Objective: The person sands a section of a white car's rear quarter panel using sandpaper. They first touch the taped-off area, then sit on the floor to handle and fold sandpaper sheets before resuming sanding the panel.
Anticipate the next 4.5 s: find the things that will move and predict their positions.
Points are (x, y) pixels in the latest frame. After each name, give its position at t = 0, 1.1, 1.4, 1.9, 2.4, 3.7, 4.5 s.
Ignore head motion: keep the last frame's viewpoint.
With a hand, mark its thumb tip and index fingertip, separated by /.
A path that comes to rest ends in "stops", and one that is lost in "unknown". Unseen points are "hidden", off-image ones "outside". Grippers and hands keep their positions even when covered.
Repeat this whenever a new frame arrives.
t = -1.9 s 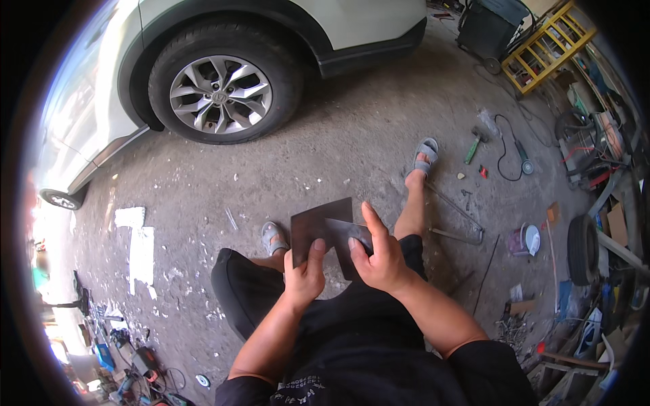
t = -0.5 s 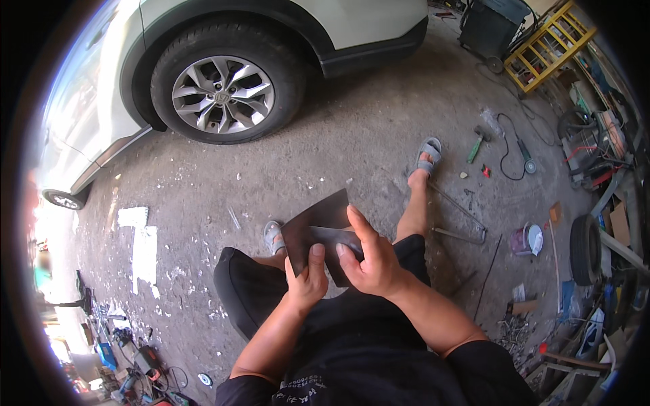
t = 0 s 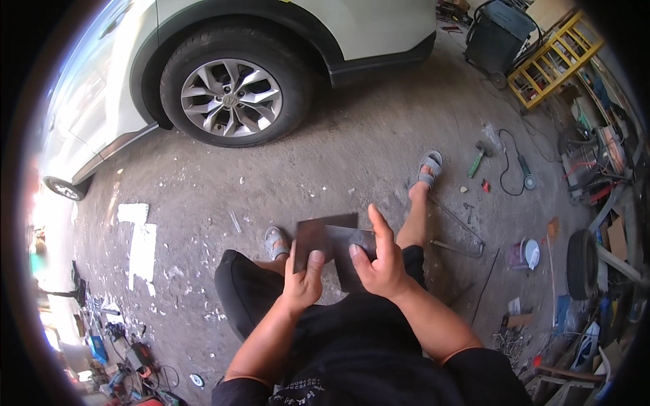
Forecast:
thin metal scraper blade: (317, 234) (315, 254) (331, 266) (331, 264) (307, 264) (328, 251) (314, 268)
thin metal scraper blade: (350, 254) (382, 239) (366, 248) (390, 220) (378, 248) (383, 241) (386, 230)
left hand: (323, 254)/(319, 231) (310, 243)/(316, 237) (326, 248)/(333, 244) (329, 248)/(329, 237) (309, 231)/(315, 244) (318, 240)/(313, 229) (308, 236)/(316, 248)
right hand: (354, 248)/(370, 207) (385, 225)/(406, 190) (358, 228)/(372, 188) (386, 203)/(401, 176) (371, 230)/(384, 196) (388, 235)/(400, 202) (395, 215)/(412, 186)

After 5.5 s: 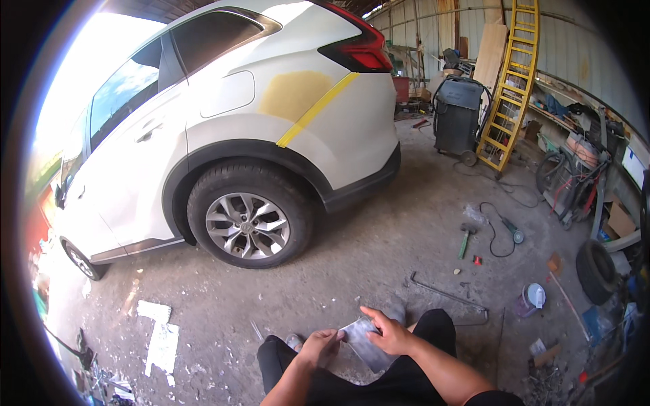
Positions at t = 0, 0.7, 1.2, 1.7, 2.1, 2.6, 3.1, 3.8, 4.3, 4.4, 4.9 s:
thin metal scraper blade: (333, 351) (334, 290) (374, 208) (379, 228) (359, 228) (350, 229) (345, 225) (353, 240) (325, 231) (320, 229) (296, 222)
thin metal scraper blade: (368, 344) (342, 264) (374, 196) (372, 217) (351, 217) (340, 219) (337, 215) (345, 232) (318, 226) (310, 223) (295, 214)
left hand: (342, 332)/(345, 339) (325, 275)/(329, 275) (298, 236)/(294, 238) outside outside outside outside outside (235, 402)/outside (225, 394)/outside (201, 357)/(215, 378)
right hand: (368, 334)/(364, 305) (344, 273)/(350, 254) (383, 191)/(382, 168) (385, 201)/(374, 182) (365, 203)/(350, 185) (349, 203)/(331, 183) (348, 199)/(333, 180) (356, 216)/(344, 197) (336, 219)/(326, 201) (326, 217)/(316, 200) (306, 202)/(303, 188)

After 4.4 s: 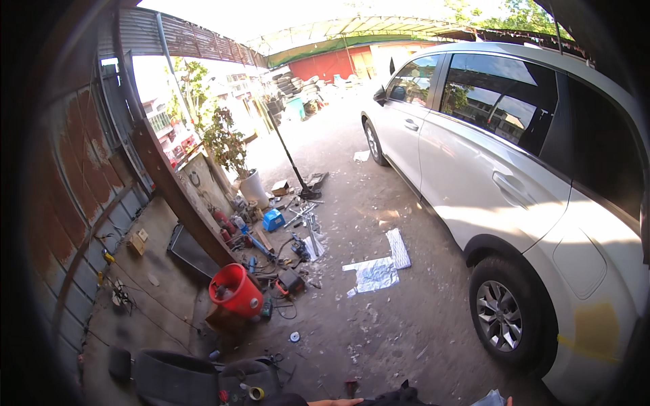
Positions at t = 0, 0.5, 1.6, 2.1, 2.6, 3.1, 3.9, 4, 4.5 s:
thin metal scraper blade: outside (486, 397) hidden hidden outside outside outside outside (551, 399)
thin metal scraper blade: (491, 400) (493, 393) hidden hidden outside outside outside outside outside
left hand: (359, 398)/(350, 405) (377, 376)/(368, 383) (495, 339)/(496, 338) (549, 342)/(553, 347) (583, 335)/(593, 344) (591, 343)/(602, 348) (562, 365)/(562, 370) (557, 374)/(555, 377) (551, 395)/(550, 400)
right hand: outside/(509, 397) (501, 398)/(516, 388) outside outside outside outside outside outside outside

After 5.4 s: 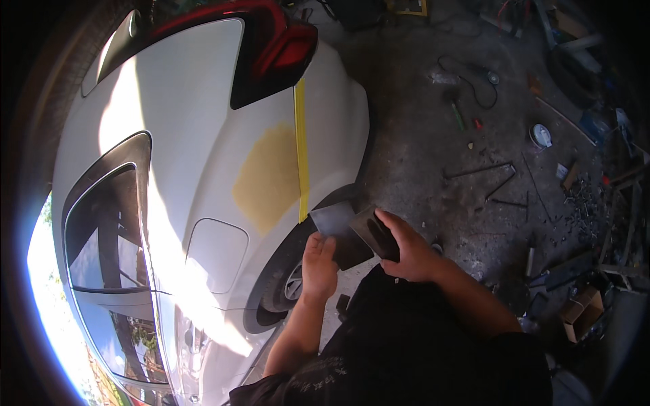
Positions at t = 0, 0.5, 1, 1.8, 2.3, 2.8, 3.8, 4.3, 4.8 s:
thin metal scraper blade: (339, 233) (302, 273) (299, 274) (317, 274) (280, 291) (270, 283) (276, 283) (283, 261) (282, 251)
thin metal scraper blade: (374, 233) (372, 218) (316, 229) (331, 186) (297, 169) (289, 161) (292, 158) (298, 220) (331, 218)
left hand: (331, 238)/(333, 231) (301, 237)/(309, 251) (312, 249)/(311, 254) (319, 243)/(319, 250) (285, 272)/(290, 275) (277, 266)/(280, 268) (280, 263)/(283, 266) (290, 236)/(289, 237) (280, 219)/(289, 220)
right hand: (385, 261)/(382, 209) (377, 228)/(381, 189) (326, 243)/(338, 203) (336, 192)/(353, 162) (300, 167)/(321, 152) (292, 162)/(316, 146) (294, 159)/(315, 141) (304, 225)/(307, 195) (336, 224)/(339, 194)

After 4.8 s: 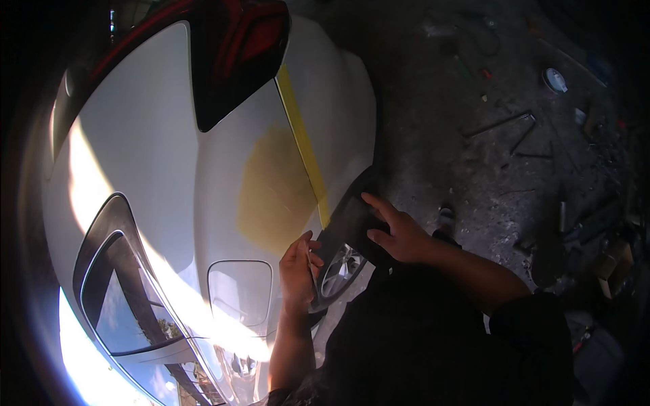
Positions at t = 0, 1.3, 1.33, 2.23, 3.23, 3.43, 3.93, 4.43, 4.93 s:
thin metal scraper blade: (313, 276) (394, 215) (394, 215) (394, 220) (387, 232) (394, 231) (403, 233) (349, 257) (257, 276)
thin metal scraper blade: (363, 229) (409, 183) (410, 182) (408, 186) (398, 197) (406, 197) (415, 200) (355, 223) (340, 218)
left hand: (302, 241)/(312, 237) (307, 216)/(301, 179) (306, 214)/(298, 177) (300, 259)/(299, 229) (305, 271)/(303, 245) (312, 249)/(314, 225) (316, 240)/(319, 217) (345, 264)/(348, 256) (252, 284)/(254, 270)
right hand: (370, 236)/(366, 197) (410, 211)/(425, 172) (411, 210)/(426, 172) (412, 216)/(424, 179) (404, 225)/(414, 187) (410, 224)/(420, 189) (419, 226)/(431, 191) (367, 246)/(370, 207) (346, 220)/(357, 196)

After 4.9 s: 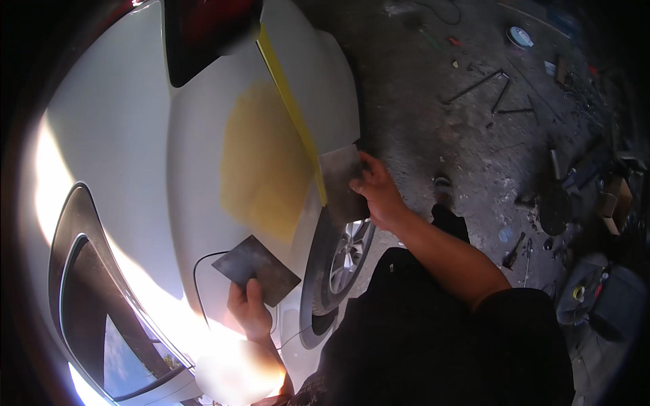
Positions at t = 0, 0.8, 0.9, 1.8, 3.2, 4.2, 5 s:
thin metal scraper blade: (257, 270) (338, 243) (331, 245) (317, 290) (319, 286) (338, 260) (467, 191)
thin metal scraper blade: (343, 184) (397, 181) (393, 174) (316, 171) (314, 165) (383, 165) (485, 108)
left hand: (252, 280)/(252, 264) (330, 249)/(328, 229) (328, 253)/(325, 234) (305, 289)/(312, 281) (309, 286)/(314, 278) (310, 241)/(329, 247) (478, 151)/(465, 158)
right hand: (352, 184)/(357, 157) (408, 180)/(413, 139) (405, 172)/(408, 137) (324, 168)/(340, 149) (323, 162)/(338, 142) (395, 163)/(401, 126) (504, 118)/(483, 74)

